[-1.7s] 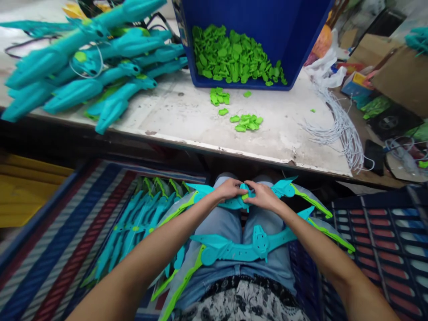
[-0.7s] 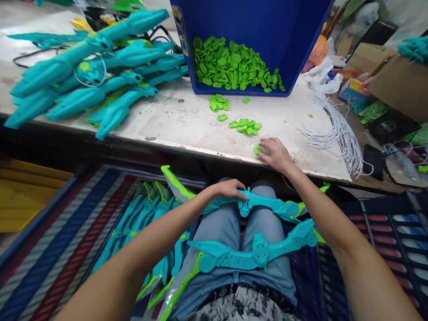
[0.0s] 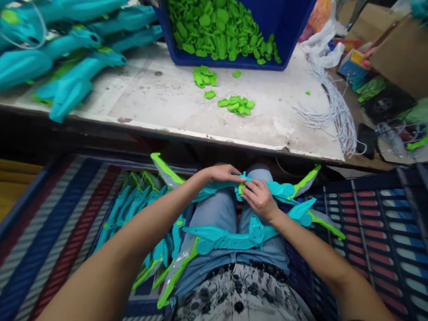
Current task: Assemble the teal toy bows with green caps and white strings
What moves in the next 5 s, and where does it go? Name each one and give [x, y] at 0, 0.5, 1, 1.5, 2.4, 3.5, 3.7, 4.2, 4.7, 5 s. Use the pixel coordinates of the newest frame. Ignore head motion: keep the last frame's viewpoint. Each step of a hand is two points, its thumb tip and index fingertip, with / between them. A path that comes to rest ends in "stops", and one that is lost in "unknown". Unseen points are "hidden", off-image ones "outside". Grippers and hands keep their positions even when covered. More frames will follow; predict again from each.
teal toy bow with green tips: [256, 235] [256, 235] [256, 235] [254, 233] [254, 229] [252, 228] [252, 227] [253, 226] [253, 231] [254, 228]
green plastic cap: hidden hidden hidden [249, 111] [258, 229] [255, 229] [254, 228] [255, 227] [256, 231] [255, 224]
green plastic cap: hidden hidden hidden hidden hidden hidden hidden hidden [251, 116] [259, 118]
left hand: [244, 183]/[240, 185] [247, 190]/[241, 183] [235, 190]/[251, 181] [243, 248]/[241, 226] [249, 229]/[253, 223] [259, 224]/[251, 221] [259, 224]/[249, 220] [259, 225]/[255, 220] [256, 239]/[258, 218] [245, 240]/[257, 215]
right hand: [240, 195]/[237, 191] [236, 195]/[243, 176] [273, 162]/[268, 158] [249, 110]/[247, 113] [260, 235]/[254, 230] [253, 233]/[251, 211] [252, 232]/[251, 211] [252, 232]/[250, 208] [257, 125]/[251, 116] [261, 121]/[256, 111]

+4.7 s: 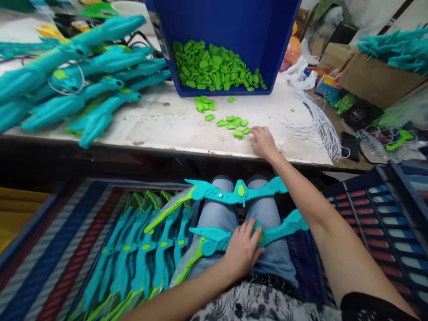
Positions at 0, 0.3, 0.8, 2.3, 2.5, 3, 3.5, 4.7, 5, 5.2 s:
teal toy bow with green tips: [257, 237] [258, 234] [250, 236] [246, 237] [248, 242] [246, 239] [252, 239] [234, 227] [239, 231] [239, 235]
green plastic cap: [259, 237] [259, 230] [252, 232] hidden hidden hidden hidden [232, 235] stops
green plastic cap: [246, 131] [254, 132] [266, 144] [277, 192] [253, 242] [247, 246] hidden hidden hidden hidden
left hand: [260, 246]/[261, 224] [250, 248]/[259, 222] [242, 252]/[253, 229] [252, 238]/[243, 238] [254, 235]/[246, 238] [252, 242]/[242, 237] [249, 246]/[251, 233] [175, 234]/[176, 235] [176, 241]/[178, 243] [168, 247]/[167, 254]
right hand: [252, 138]/[246, 131] [255, 134]/[250, 127] [264, 143]/[264, 139] [276, 200]/[271, 191] [255, 249]/[249, 242] [247, 246]/[247, 236] [254, 248]/[251, 231] unknown

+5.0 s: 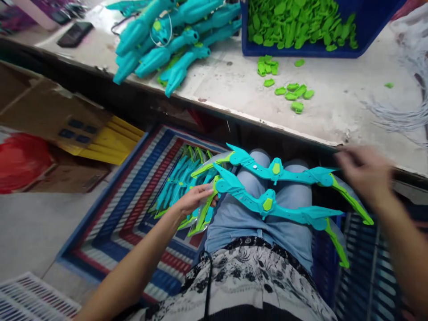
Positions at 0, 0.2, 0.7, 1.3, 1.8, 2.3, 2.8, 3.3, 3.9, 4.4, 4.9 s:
teal toy bow with green tips: [267, 206] [268, 209] [266, 215] [256, 211] [253, 208] [250, 205] [250, 205] [251, 206] [254, 208] [259, 208] [254, 210]
white string: hidden hidden hidden hidden hidden outside [421, 204] [394, 200] [370, 196] [261, 230] [288, 240]
left hand: [217, 191]/[216, 194] [212, 193]/[209, 198] [203, 210]/[201, 207] [202, 208]/[197, 212] unknown
right hand: [338, 156]/[333, 153] [221, 190]/[225, 181] [212, 206]/[218, 198] [206, 208]/[216, 194] [425, 165]/[425, 162] outside [382, 246]/[383, 246] [364, 264]/[359, 263] [346, 254]/[349, 245] [344, 257]/[368, 249] outside/[423, 184]

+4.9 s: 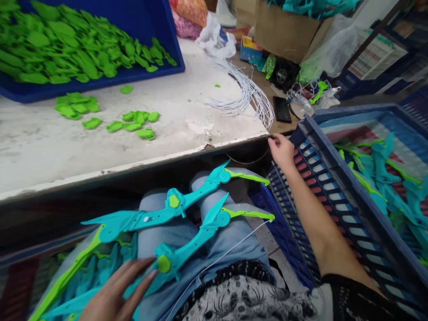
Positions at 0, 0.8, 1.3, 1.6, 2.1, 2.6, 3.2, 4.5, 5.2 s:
white string: [266, 128] [256, 154] [233, 164] [252, 154] [257, 135] [254, 137] [253, 137] [256, 133] [254, 132]
left hand: [154, 278]/[164, 263] [256, 171]/[256, 174] [205, 142]/[203, 147] [234, 106]/[228, 107] [258, 192]/[259, 192] [260, 189]/[265, 191] [266, 188]/[268, 191] [263, 191]/[266, 191] [268, 189]/[269, 192]
right hand: [269, 139]/[269, 139] [248, 206]/[247, 211] [259, 187]/[257, 194] [268, 194]/[266, 194] [279, 180]/[277, 179] [278, 186]/[273, 184] [277, 188]/[272, 188] [271, 186]/[268, 188] [269, 188]/[266, 186]

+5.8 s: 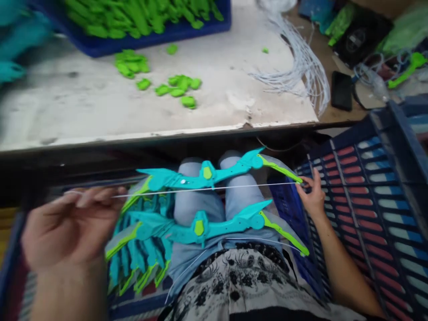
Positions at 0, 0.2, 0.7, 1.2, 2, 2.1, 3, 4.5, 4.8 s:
teal toy bow with green tips: [208, 177] [204, 178] [216, 176] [215, 172] [217, 172] [218, 173] [194, 187] [156, 201] [151, 207]
white string: [201, 188] [233, 202] [203, 211] [179, 192] [181, 192] [179, 193] [176, 204] [183, 197] [180, 206]
left hand: [90, 187]/[90, 202] [140, 218]/[134, 212] [61, 240]/[89, 234] [27, 187]/[50, 186] [38, 189]/[60, 188] [32, 189]/[56, 189] [8, 200]/[45, 191] outside/[12, 221] outside/[15, 223]
right hand: [298, 184]/[316, 168] [275, 178]/[278, 163] [193, 179]/[174, 169] [195, 177]/[191, 171] [196, 176]/[189, 171] [196, 176]/[189, 171] [192, 182]/[186, 173] [55, 222]/[67, 225] [19, 220]/[24, 227]

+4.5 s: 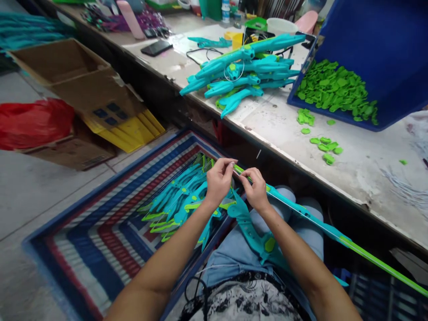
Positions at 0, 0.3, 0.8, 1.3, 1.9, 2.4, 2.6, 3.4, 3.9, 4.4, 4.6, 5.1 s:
teal toy bow with green tips: [302, 212] [305, 216] [306, 219] [303, 223] [304, 222] [298, 227] stops
teal toy bow with green tips: [267, 248] [267, 248] [267, 248] [267, 248] [267, 248] [269, 253] [268, 252] [287, 274] [289, 274] [277, 278] [273, 278] [278, 279]
white string: [231, 266] [231, 266] [231, 266] [231, 266] [231, 266] [231, 272] [229, 274] [254, 278] [257, 273] [255, 270] [253, 274] [253, 251]
white string: [308, 221] [313, 230] [315, 233] [313, 246] [295, 237] [230, 209] stops
left hand: [232, 163]/[234, 162] [240, 164]/[237, 165] [237, 164]/[235, 166] [243, 169]/[242, 171] [231, 179]/[233, 173] [207, 273]/[206, 274] [207, 269]/[203, 278] [211, 200]/[211, 201] [213, 190]/[216, 192] [217, 188]/[213, 183] [214, 190]/[212, 184] [221, 189]/[224, 191]
right hand: [242, 175]/[241, 180] [243, 167]/[240, 170] [239, 165]/[233, 164] [244, 169]/[242, 171] [248, 174]/[244, 176] [218, 215]/[213, 199] [225, 209]/[217, 197] [230, 220]/[227, 206] [230, 220]/[227, 205] [226, 197]/[223, 186] [219, 182]/[219, 183] [258, 133]/[256, 137]

